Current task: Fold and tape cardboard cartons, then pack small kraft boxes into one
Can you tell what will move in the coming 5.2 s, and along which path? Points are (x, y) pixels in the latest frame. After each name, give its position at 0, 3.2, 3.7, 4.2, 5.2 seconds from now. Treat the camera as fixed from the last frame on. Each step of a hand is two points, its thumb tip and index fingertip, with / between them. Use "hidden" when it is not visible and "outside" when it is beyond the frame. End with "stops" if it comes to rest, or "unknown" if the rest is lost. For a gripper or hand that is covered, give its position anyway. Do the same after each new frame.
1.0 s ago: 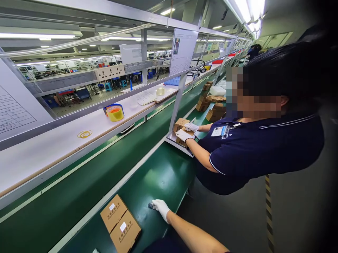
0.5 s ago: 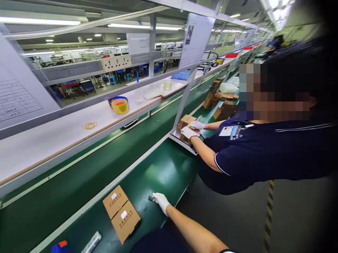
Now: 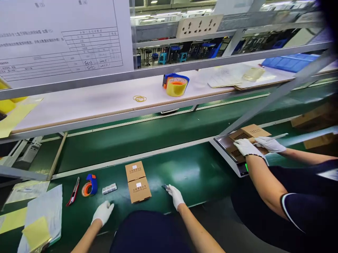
right hand: (168, 184)/(167, 186) (148, 192)/(157, 182) (146, 187)/(148, 184) (143, 190)/(142, 194) (150, 190)/(156, 187)

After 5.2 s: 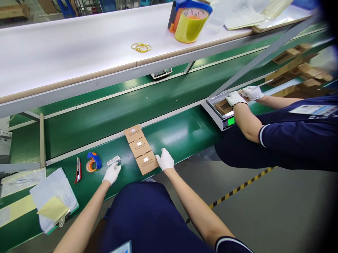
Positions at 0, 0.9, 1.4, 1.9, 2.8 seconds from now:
small kraft box: (134, 134) (140, 162) (142, 169) outside outside
small kraft box: (140, 147) (156, 162) (158, 168) outside outside
small kraft box: (147, 163) (171, 162) hidden hidden hidden
left hand: (120, 165)/(119, 162) (135, 161)/(133, 159) (140, 172)/(136, 167) outside outside
right hand: (155, 155)/(159, 152) (165, 173)/(158, 156) (163, 175)/(155, 159) outside outside

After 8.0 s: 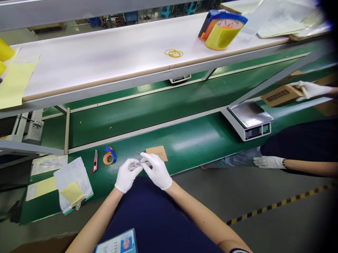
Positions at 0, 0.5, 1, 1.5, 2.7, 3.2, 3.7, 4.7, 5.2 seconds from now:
small kraft box: (157, 155) (157, 155) (157, 155) (157, 155) (157, 155) (161, 150) (153, 151) (155, 141) (153, 139)
strip of white labels: (137, 165) (141, 166) (138, 166) (138, 165) hidden hidden (129, 160) stops
left hand: (142, 167)/(138, 163) (136, 166)/(133, 166) (133, 165)/(131, 166) (133, 163)/(131, 164) unknown
right hand: (144, 162)/(139, 154) (165, 152)/(162, 146) (160, 149)/(158, 143) (160, 149)/(158, 143) (173, 171)/(180, 162) (169, 163)/(176, 152) (155, 153)/(161, 142) (175, 155)/(177, 148) (177, 149)/(179, 141)

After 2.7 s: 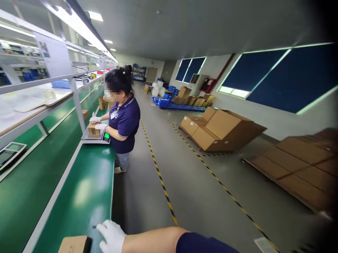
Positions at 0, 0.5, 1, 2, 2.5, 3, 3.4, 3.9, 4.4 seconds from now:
small kraft box: (74, 246) outside outside outside outside stops
small kraft box: (95, 129) (95, 129) (95, 129) (95, 129) (95, 129) (89, 175) (91, 198) (80, 251) outside
right hand: (100, 248)/(95, 228) outside/(78, 235) outside (88, 228)/(85, 218) (82, 223)/(76, 213) (78, 184)/(68, 179) (86, 193)/(82, 181) (78, 231)/(80, 233) (77, 244)/(80, 245)

